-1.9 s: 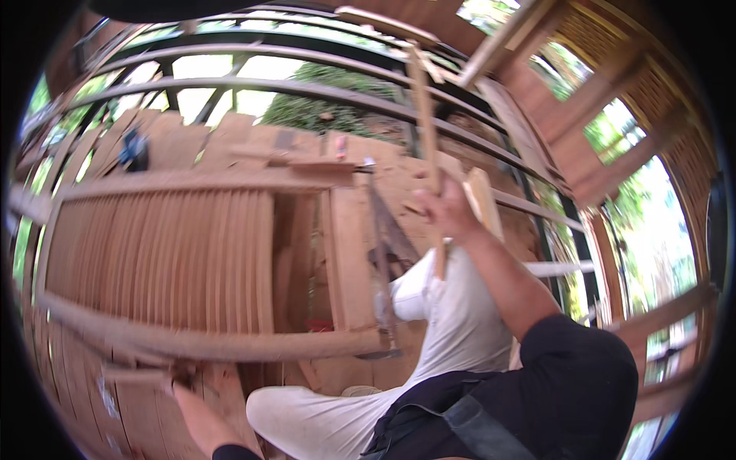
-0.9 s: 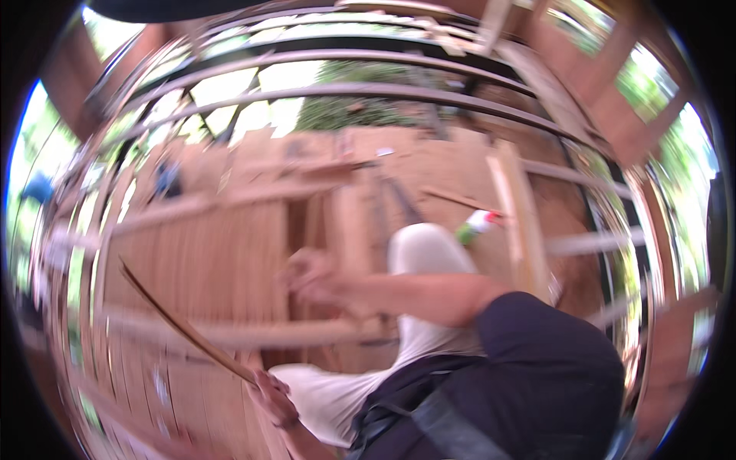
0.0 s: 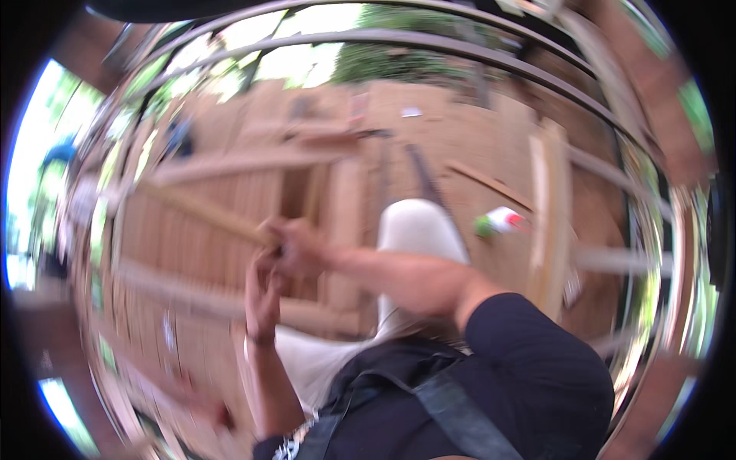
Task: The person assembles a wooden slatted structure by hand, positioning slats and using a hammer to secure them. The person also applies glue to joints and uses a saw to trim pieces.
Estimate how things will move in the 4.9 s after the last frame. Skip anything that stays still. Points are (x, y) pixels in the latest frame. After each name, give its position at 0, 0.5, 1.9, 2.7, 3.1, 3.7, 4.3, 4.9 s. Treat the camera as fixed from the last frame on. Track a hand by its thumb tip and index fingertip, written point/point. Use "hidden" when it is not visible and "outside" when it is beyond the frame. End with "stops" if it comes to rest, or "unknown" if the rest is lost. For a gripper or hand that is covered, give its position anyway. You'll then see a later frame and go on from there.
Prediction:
bundle of thin wooden slats: (230, 224) (198, 294) (226, 307) (226, 311) (240, 293) (242, 350) (263, 385) (250, 380)
left hand: (282, 279)/(269, 250) (193, 300)/(178, 299) (221, 311)/(218, 321) (211, 309)/(213, 323) (239, 294)/(233, 304) (244, 328)/(236, 334) (266, 353)/(257, 356) (245, 347)/(233, 342)
right hand: (258, 262)/(261, 237) (249, 332)/(241, 317) (262, 333)/(241, 310) (268, 331)/(268, 325) (268, 325)/(258, 313) (251, 289)/(250, 284) (249, 333)/(257, 336) (233, 332)/(240, 332)

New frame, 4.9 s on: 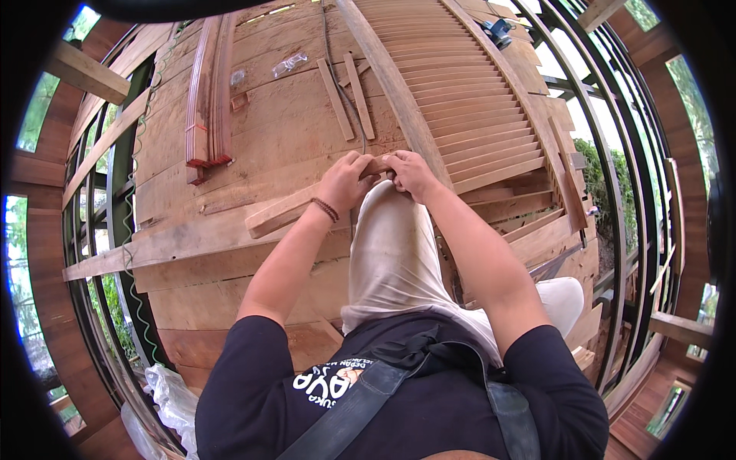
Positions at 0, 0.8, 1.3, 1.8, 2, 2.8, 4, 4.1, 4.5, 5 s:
bundle of thin wooden slats: (322, 194) (334, 173) (330, 166) (313, 193) (314, 192) (322, 193) (325, 184) stops
hand saw with reddish-brown handle: (585, 277) (585, 277) (537, 293) (567, 303) (586, 309) (437, 214) (427, 200) (438, 211) (421, 199) (424, 207)
left hand: (375, 179)/(371, 160) (355, 170)/(348, 155) (349, 170)/(338, 152) (360, 165)/(356, 159) (367, 153)/(361, 159) (370, 160)/(359, 173) stops
right hand: (384, 156)/(385, 165) (587, 309)/(585, 307) (484, 327)/(485, 328) (524, 335)/(525, 336) (566, 338)/(564, 336) (438, 286)/(447, 286) (431, 285)/(440, 284) (436, 291)/(446, 291) (427, 282)/(434, 276) (428, 284)/(433, 281)

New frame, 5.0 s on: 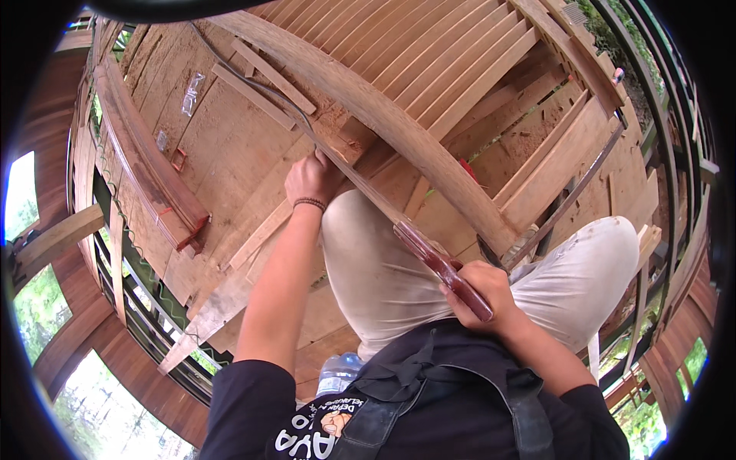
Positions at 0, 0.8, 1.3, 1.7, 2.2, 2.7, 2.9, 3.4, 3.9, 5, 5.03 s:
bundle of thin wooden slats: (287, 205) (287, 213) (288, 218) (286, 222) (287, 220) (288, 218) (288, 217) (294, 193) (293, 202) (271, 216) (268, 214)
hand saw with reddish-brown handle: (391, 216) (427, 209) (464, 169) (458, 172) (451, 178) (441, 186) (438, 185) (441, 175) (449, 196) (681, 217) (678, 215)
left hand: (324, 150)/(322, 165) (320, 140)/(316, 141) (298, 172)/(290, 161) (325, 157)/(300, 152) (335, 160)/(311, 147) (331, 165)/(309, 154) (327, 167)/(308, 156) (286, 240)/(272, 225) (278, 259)/(264, 246) (288, 246)/(275, 245) (286, 243)/(273, 243)
right hand: (442, 288)/(446, 285) (456, 263)/(464, 262) (502, 237)/(507, 241) (496, 240)/(501, 240) (492, 241)/(496, 242) (484, 244)/(489, 243) (483, 243)/(488, 241) (478, 237)/(478, 223) (471, 240)/(477, 238) (648, 225)/(649, 222) (651, 224)/(653, 220)

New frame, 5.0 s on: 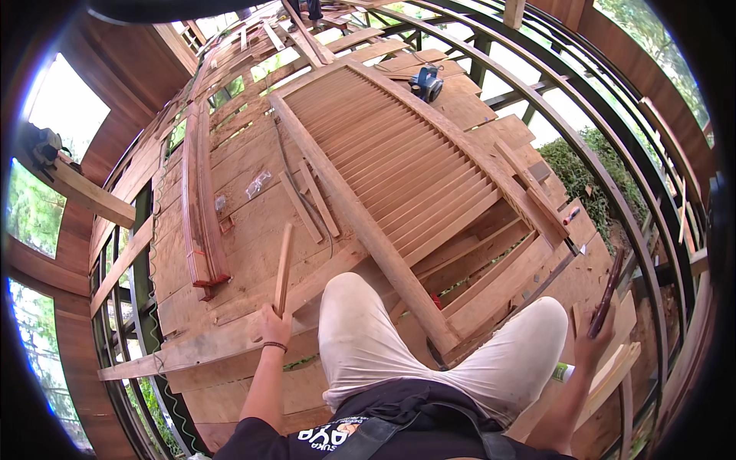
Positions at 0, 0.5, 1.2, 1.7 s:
bundle of thin wooden slats: (282, 285) (385, 243) (374, 296) (360, 278)
hand saw with reddish-brown handle: (608, 290) (565, 296) (568, 285) (568, 285)
left hand: (286, 310)/(276, 306) (389, 277)/(377, 275) (398, 300)/(385, 309) (383, 273)/(371, 285)
right hand: (586, 311)/(590, 309) (526, 335)/(532, 335) (545, 249)/(550, 256) (538, 235)/(536, 249)

